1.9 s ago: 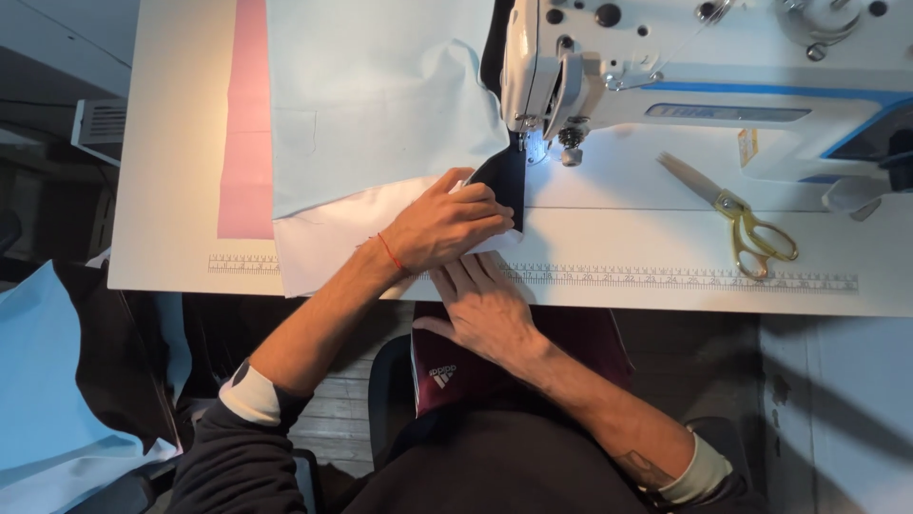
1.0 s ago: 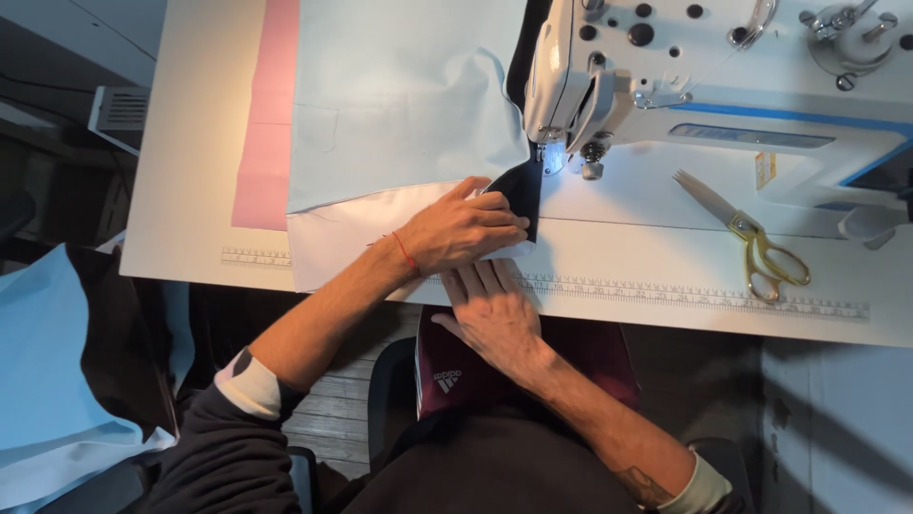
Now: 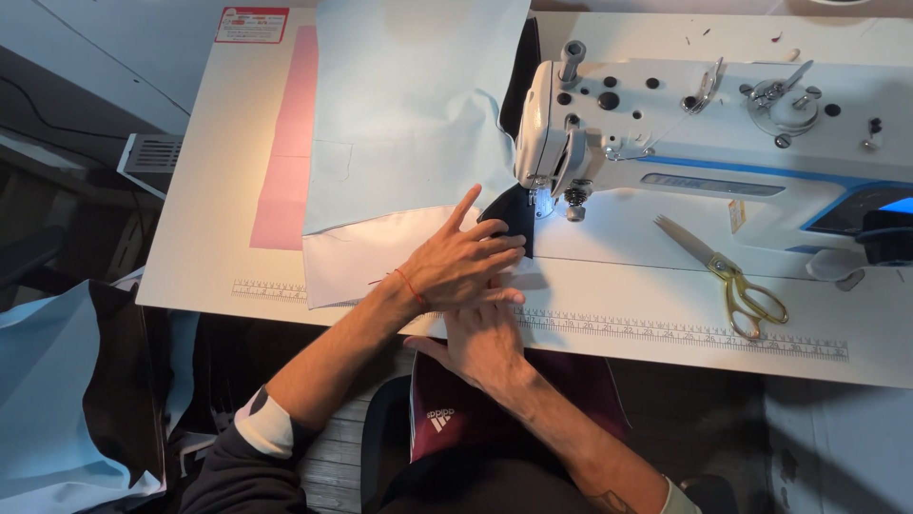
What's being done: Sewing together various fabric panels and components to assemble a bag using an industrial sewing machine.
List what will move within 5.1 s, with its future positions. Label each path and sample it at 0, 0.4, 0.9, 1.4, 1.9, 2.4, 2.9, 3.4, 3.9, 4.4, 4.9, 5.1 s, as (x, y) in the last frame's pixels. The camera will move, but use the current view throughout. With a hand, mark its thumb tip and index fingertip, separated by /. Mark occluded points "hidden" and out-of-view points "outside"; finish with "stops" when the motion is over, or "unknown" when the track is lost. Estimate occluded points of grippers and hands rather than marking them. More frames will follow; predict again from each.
light blue, white and pink fabric bag assembly: (402, 146) (408, 141) (411, 135) (415, 120) (417, 120) (417, 113) (415, 117) (414, 118) (391, 129) (394, 151) (349, 263) (353, 339)
left hand: (518, 297)/(508, 262) (514, 307)/(523, 251) (513, 304)/(522, 243) (512, 294)/(524, 231) (515, 283)/(526, 222) (516, 269)/(524, 217) (515, 259)/(524, 209) (517, 257)/(524, 209) (390, 193)/(378, 153) (368, 277)/(321, 220) (344, 422)/(348, 389) outside/(425, 464)
right hand: (413, 348)/(451, 283) (411, 334)/(444, 285) (409, 323)/(443, 282) (411, 308)/(434, 276) (415, 306)/(459, 267) (411, 290)/(443, 234) (411, 284)/(441, 238) (410, 276)/(443, 227) (458, 387)/(449, 324) (497, 403)/(491, 367) (514, 452)/(489, 433) (525, 424)/(500, 421)

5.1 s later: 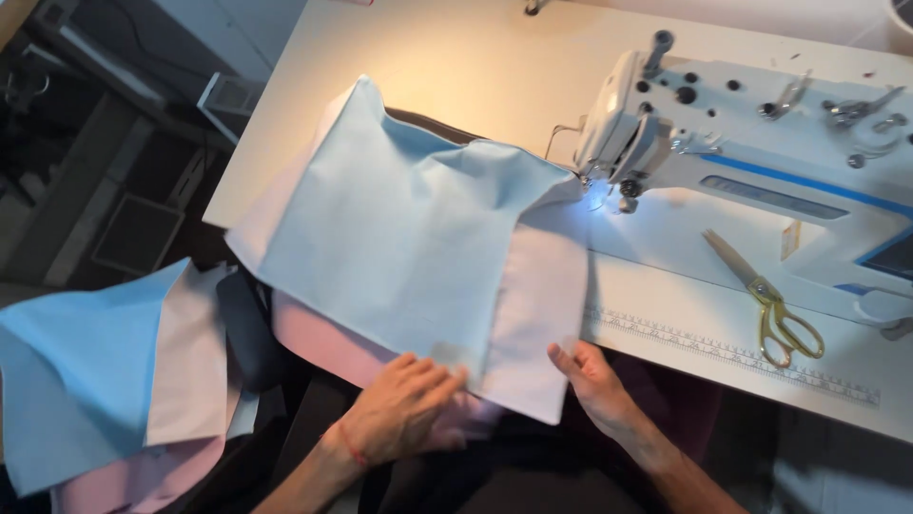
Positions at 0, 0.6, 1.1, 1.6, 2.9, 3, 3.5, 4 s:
light blue, white and pink fabric bag assembly: (407, 250) (411, 245) (430, 256) (410, 208) (405, 231) (407, 239) (403, 236) (401, 227)
left hand: (457, 415)/(458, 370) (550, 223)/(559, 180) (568, 251)/(589, 226) (560, 232)/(576, 179) (564, 259)/(567, 193) (565, 258)/(567, 191) (565, 257)/(563, 193) (568, 257)/(574, 187)
right hand: (555, 356)/(530, 355) (544, 353)/(526, 381) (537, 360)/(523, 364) (478, 308)/(465, 307) (526, 359)/(533, 348) (527, 359)/(519, 357) (523, 366)/(515, 370) (520, 363)/(515, 368)

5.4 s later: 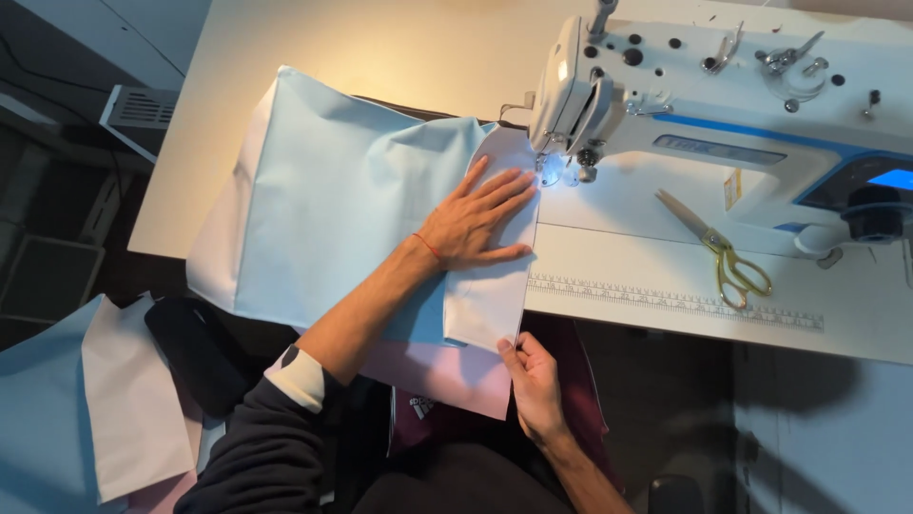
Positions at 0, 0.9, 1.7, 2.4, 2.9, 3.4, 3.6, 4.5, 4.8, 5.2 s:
light blue, white and pink fabric bag assembly: (364, 228) (357, 213) (369, 191) (368, 162) (377, 138) (372, 133) (382, 123) (388, 129) (388, 110) (392, 92)
left hand: (527, 248)/(530, 181) (516, 242)/(522, 188) (522, 227)/(529, 171) (524, 203)/(524, 145) (529, 180)/(528, 129) (523, 192)/(531, 153) (507, 255)/(529, 212) (502, 274)/(521, 236) (506, 253)/(526, 216) (510, 235)/(527, 198)
right hand: (503, 342)/(495, 347) (507, 329)/(498, 336) (513, 314)/(498, 323) (502, 324)/(486, 318) (512, 319)/(495, 324) (506, 332)/(514, 298) (516, 318)/(512, 290) (508, 303)/(531, 259) (510, 283)/(536, 240) (514, 264)/(539, 220)

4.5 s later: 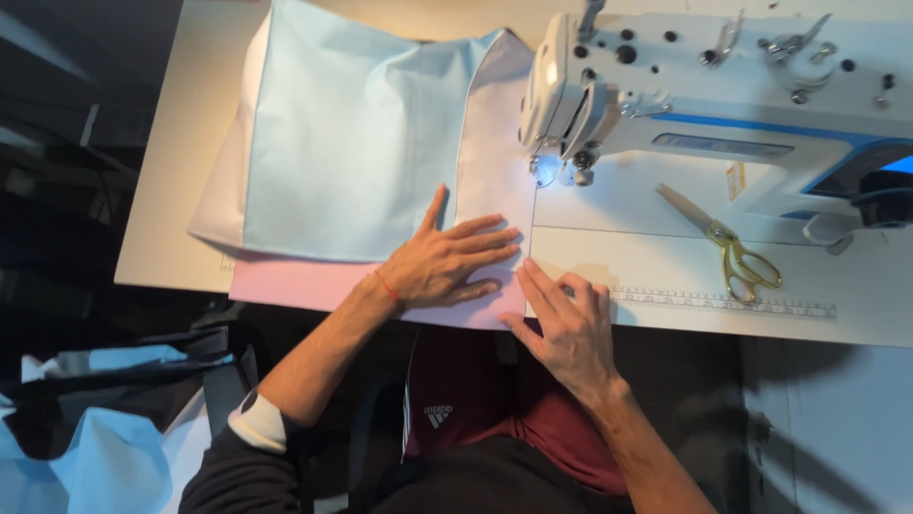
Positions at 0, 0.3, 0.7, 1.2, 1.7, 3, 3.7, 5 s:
light blue, white and pink fabric bag assembly: (368, 150) (367, 128) (369, 108) (362, 90) (363, 76) (358, 44) (354, 49) (313, 73)
gold-handled scissors: (722, 234) (722, 234) (722, 234) (722, 234) (722, 234) (722, 234) (722, 234) (694, 220)
left hand: (496, 288)/(514, 247) (500, 266)/(518, 226) (503, 247)/(517, 207) (501, 227)/(515, 192) (503, 205)/(515, 174) (501, 157)/(509, 128) (498, 159)/(509, 124) (475, 194)/(434, 99)
right hand: (505, 318)/(525, 271) (506, 297)/(528, 251) (508, 277)/(530, 230) (502, 263)/(527, 212) (504, 244)/(527, 191) (566, 211)/(589, 175) (758, 220)/(773, 208) (678, 257)/(688, 234)

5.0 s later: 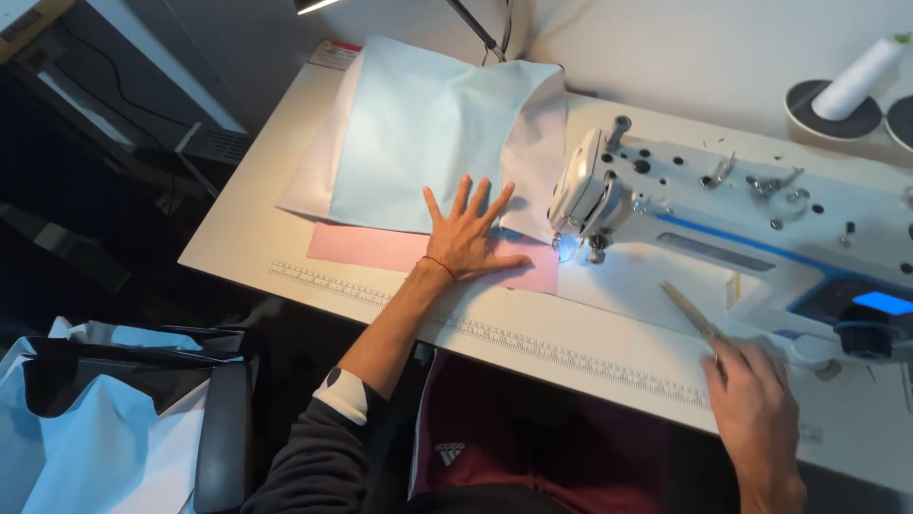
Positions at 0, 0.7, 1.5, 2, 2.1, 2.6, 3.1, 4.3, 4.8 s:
light blue, white and pink fabric bag assembly: (428, 150) (332, 239) (305, 241) (303, 237) (310, 238) (272, 262) (272, 262) (272, 262) (287, 243)
gold-handled scissors: (713, 337) (677, 351) (518, 294) hidden hidden hidden hidden (603, 311) (603, 311)
left hand: (527, 270)/(510, 188) (474, 299)/(441, 235) (423, 282)/(428, 266) (400, 304)/(378, 253) (411, 327)/(393, 271) (392, 283)/(381, 265) (298, 277)/(342, 211) (442, 279)/(424, 233) (425, 280)/(424, 261)
right hand: (700, 364)/(710, 345) (679, 393)/(680, 356) (541, 309)/(533, 327) (540, 359)/(513, 306) (534, 382)/(485, 328) (497, 213)/(487, 205) (600, 207)/(509, 217) (522, 242)/(469, 242) (451, 248)/(439, 235)

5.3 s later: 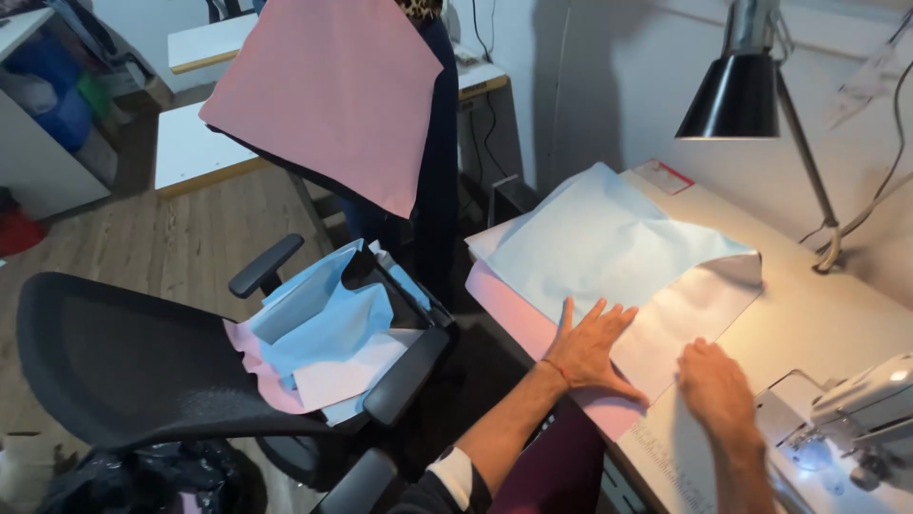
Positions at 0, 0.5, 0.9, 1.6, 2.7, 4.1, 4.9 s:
light blue, white and pink fabric bag assembly: (611, 271) (607, 260) (592, 269) (592, 268) (574, 286) (587, 316) (592, 313)
left hand: (641, 403)/(631, 304) (645, 388)/(629, 307) (617, 340)/(618, 305) (590, 318)/(603, 311) (675, 288)/(694, 278) (666, 268)/(662, 253) (676, 243)/(667, 227)
right hand: (651, 339)/(655, 334) (658, 339)/(666, 333) (651, 350)/(684, 305) (671, 337)/(695, 311) (609, 416)/(581, 365) (703, 271)/(703, 262) (722, 244)/(725, 252)

